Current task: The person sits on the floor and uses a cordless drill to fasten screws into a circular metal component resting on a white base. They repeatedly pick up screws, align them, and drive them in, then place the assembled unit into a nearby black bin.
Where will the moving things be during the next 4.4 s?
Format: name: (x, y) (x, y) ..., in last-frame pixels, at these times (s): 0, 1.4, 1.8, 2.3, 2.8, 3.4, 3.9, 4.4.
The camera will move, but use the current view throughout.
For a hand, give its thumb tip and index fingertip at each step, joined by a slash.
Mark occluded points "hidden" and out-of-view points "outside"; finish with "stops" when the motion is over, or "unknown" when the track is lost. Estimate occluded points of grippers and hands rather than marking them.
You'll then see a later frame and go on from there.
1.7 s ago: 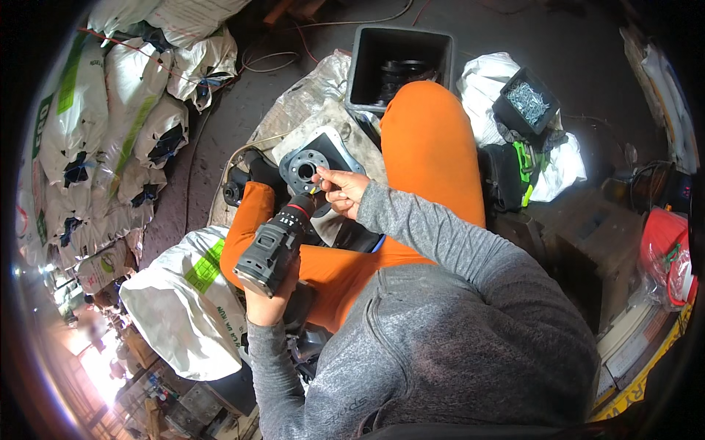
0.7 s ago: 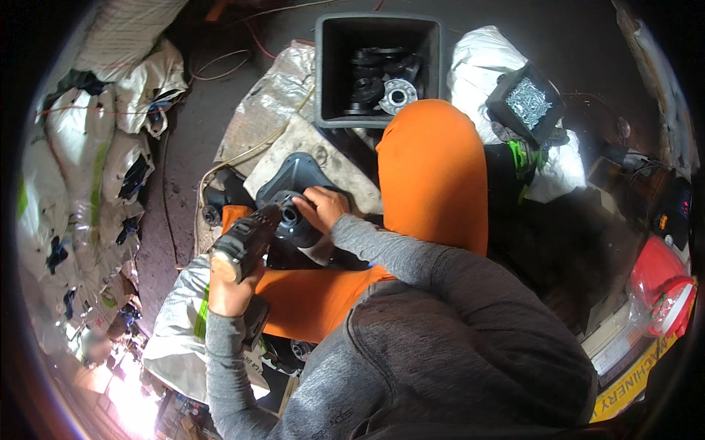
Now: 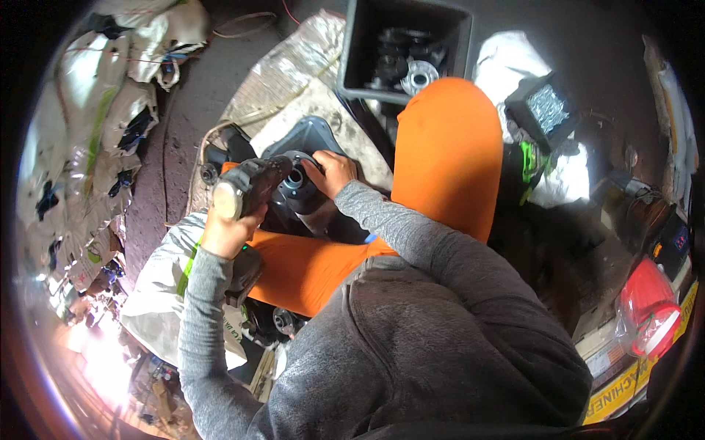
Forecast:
cordless drill: (249, 187) (329, 287) (329, 287) (329, 287) (329, 287) (329, 287) (336, 286) (287, 294)
black square plastic base: hidden (193, 270) (182, 344) (248, 177) (302, 164) (316, 156) (309, 173) (309, 173)
round flange with holes: hidden hidden hidden hidden hidden (362, 41) (309, 147) (304, 161)
left hand: (260, 210)/(254, 190) (213, 254)/(205, 257) (168, 365)/(171, 362) (235, 134)/(207, 159) (373, 196)/(365, 176) (320, 173)/(295, 146) (333, 329)/(315, 298) (306, 316)/(276, 298)
right hand: (305, 162)/(318, 164) (221, 242)/(222, 236) (383, 60)/(370, 55) (465, 33)/(442, 27) (403, 73)/(395, 56) (384, 66)/(369, 30) (334, 151)/(313, 148) (338, 164)/(320, 156)

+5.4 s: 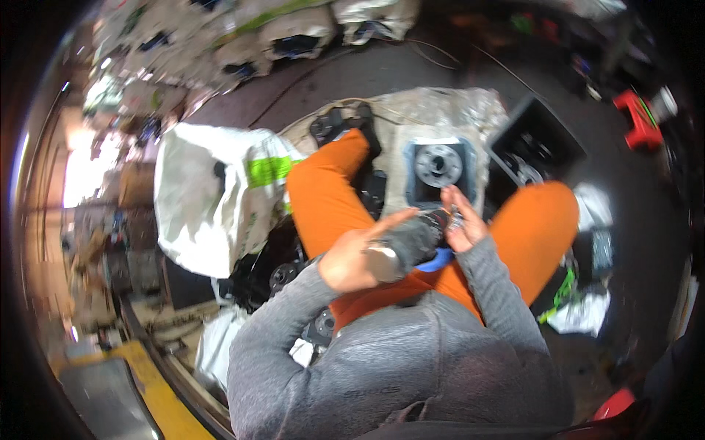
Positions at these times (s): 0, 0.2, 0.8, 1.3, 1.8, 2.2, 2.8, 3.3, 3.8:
cordless drill: (405, 244) (413, 241) (410, 237) (411, 240) (385, 200) (370, 177) (366, 153) (372, 141) (378, 138)
handful of silver screws: (456, 219) (452, 219) (457, 215) (454, 217) (446, 198) hidden hidden hidden hidden
left hand: (396, 271)/(408, 215) (399, 269)/(407, 210) (397, 264)/(406, 202) (400, 268)/(408, 204) (390, 232)/(390, 184) (380, 205)/(377, 163) (383, 177)/(378, 161) (388, 170)/(381, 155) (393, 167)/(388, 154)
right hand: (458, 196)/(451, 187) (452, 199)/(444, 191) (458, 195)/(452, 187) (454, 194)/(448, 190) (453, 173)/(440, 171) (470, 172)/(466, 177) (440, 168)/(445, 175) (443, 160)/(441, 169) (439, 160)/(437, 169)

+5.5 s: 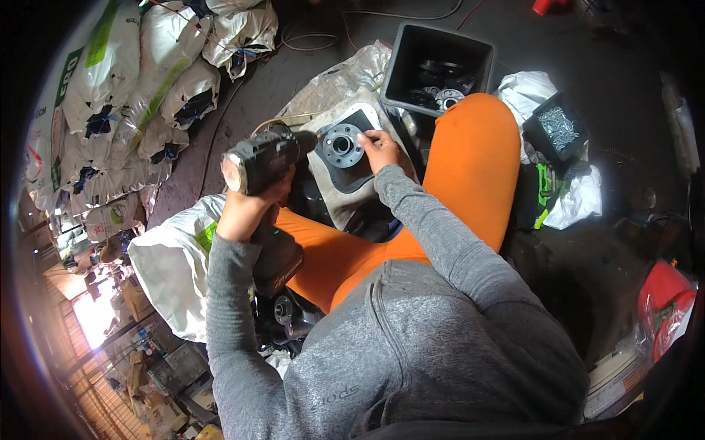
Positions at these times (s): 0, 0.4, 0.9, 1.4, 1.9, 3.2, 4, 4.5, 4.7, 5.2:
cordless drill: (264, 161) (292, 222) (297, 222) (292, 221) (298, 224) (292, 169) (304, 172) (290, 200) (302, 212) (304, 214)
handful of silver screws: hidden (377, 169) (369, 176) (367, 177) (365, 184) hidden hidden (378, 155) (380, 167) (370, 171)
left hand: (291, 186)/(283, 163) (316, 244)/(308, 231) (318, 244)/(309, 226) (313, 242)/(305, 223) (313, 244)/(306, 207) (298, 197)/(298, 173) (310, 191)/(310, 168) (309, 223)/(304, 199) (323, 238)/(316, 217) (322, 239)/(315, 219)
right hand: (359, 135)/(367, 136) (374, 154)/(363, 144) (361, 155)/(357, 151) (360, 155)/(354, 160) (355, 165)/(355, 169) (365, 133)/(372, 138) (358, 138)/(365, 144) (376, 139)/(369, 132) (375, 156)/(365, 144) (367, 156)/(361, 149)

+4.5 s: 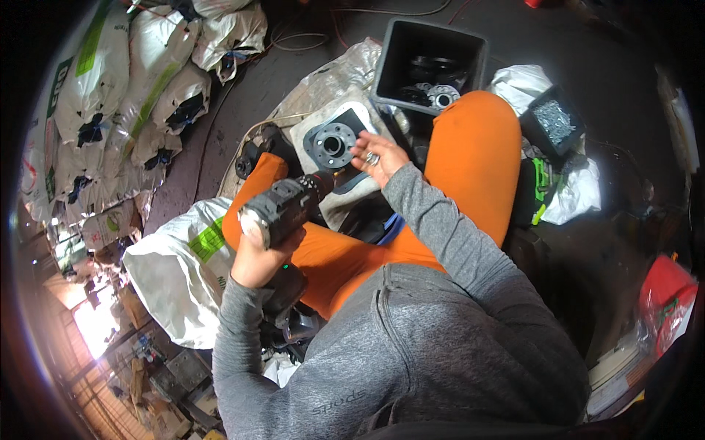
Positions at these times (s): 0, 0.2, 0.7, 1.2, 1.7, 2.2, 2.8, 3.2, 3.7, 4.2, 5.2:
cordless drill: (281, 209) (293, 216) (291, 218) (291, 220) (273, 207) (270, 193) (289, 186) (289, 186) (295, 177) (268, 189) (274, 162)
handful of silver screws: (371, 158) (373, 171) (363, 175) (364, 173) (356, 161) (379, 161) (348, 126) (350, 129) (347, 131) (356, 152) hidden
left hand: (301, 232)/(295, 208) (316, 247)/(309, 226) (316, 248)/(308, 227) (312, 239)/(312, 213) (301, 225)/(295, 209) (290, 212)/(287, 200) (308, 194)/(304, 172) (307, 187)/(306, 164) (318, 190)/(313, 176) (293, 223)/(284, 206) (289, 185)/(285, 171)
right hand: (368, 142)/(361, 135) (368, 160)/(357, 148) (359, 160)/(352, 153) (361, 153)/(352, 156) (349, 159)/(342, 149) (365, 156)/(364, 149) (334, 125)/(330, 121) (336, 125)/(332, 123) (334, 130)/(332, 127) (348, 147)/(342, 139) (356, 131)/(360, 133)

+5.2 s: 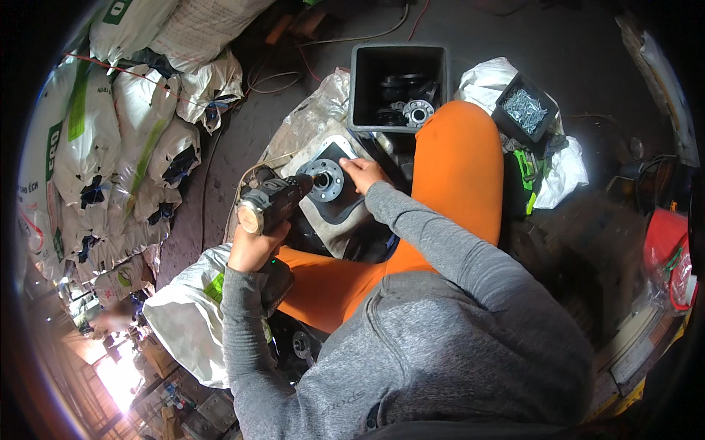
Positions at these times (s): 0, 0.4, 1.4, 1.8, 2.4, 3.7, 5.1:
cordless drill: (271, 203) (275, 183) (278, 188) (276, 196) (354, 279) (337, 293) (337, 293)
round flange with holes: (323, 179) (323, 184) (322, 186) (322, 190) (327, 164) hidden hidden
black square plastic base: hidden hidden hidden hidden hidden (211, 276) (326, 189)
left hand: (287, 225)/(281, 212) (287, 198)/(283, 193) (275, 200)/(282, 178) (279, 206)/(285, 180) (350, 303)/(336, 270) (215, 269)/(205, 271) (316, 205)/(314, 199)
right hand: (341, 162)/(346, 163) (330, 170)/(341, 174) (331, 174)/(342, 180) (330, 179)/(342, 184) (341, 151)/(341, 162) (380, 131)/(371, 124) (403, 89)/(403, 83)

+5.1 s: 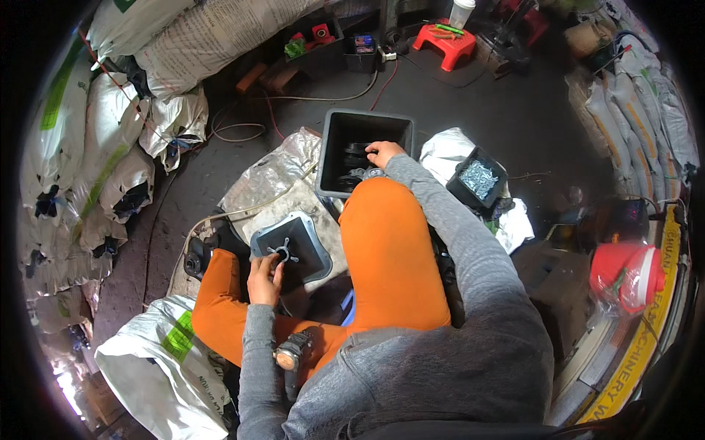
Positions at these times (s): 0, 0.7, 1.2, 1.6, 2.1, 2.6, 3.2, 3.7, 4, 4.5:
cordless drill: (296, 350) (296, 350) (309, 342) (308, 337) (251, 353) (318, 357) (317, 356) (264, 359) (279, 350) (278, 350)
round flange with holes: hidden (348, 127) (279, 251) stops
handful of silver screws: hidden hidden hidden hidden (323, 266) (333, 261) (345, 256) (323, 279) (320, 282) (315, 285)
left hand: (279, 267)/(277, 260) (263, 292)/(257, 281) (299, 366)/(288, 349) (310, 363)/(284, 339) (270, 376)/(256, 351) (313, 390)/(294, 354) (309, 395)/(298, 358) (292, 376)/(274, 351) (305, 369)/(275, 337) (305, 364)/(270, 332)
right hand: (367, 157)/(367, 150) (355, 129)/(361, 124) (297, 257)/(297, 254) (298, 259)/(297, 251) (313, 259)/(303, 247) (286, 257)/(298, 250) (339, 243)/(333, 235) (315, 271)/(301, 258) (315, 274)/(306, 262) (311, 278)/(310, 270)

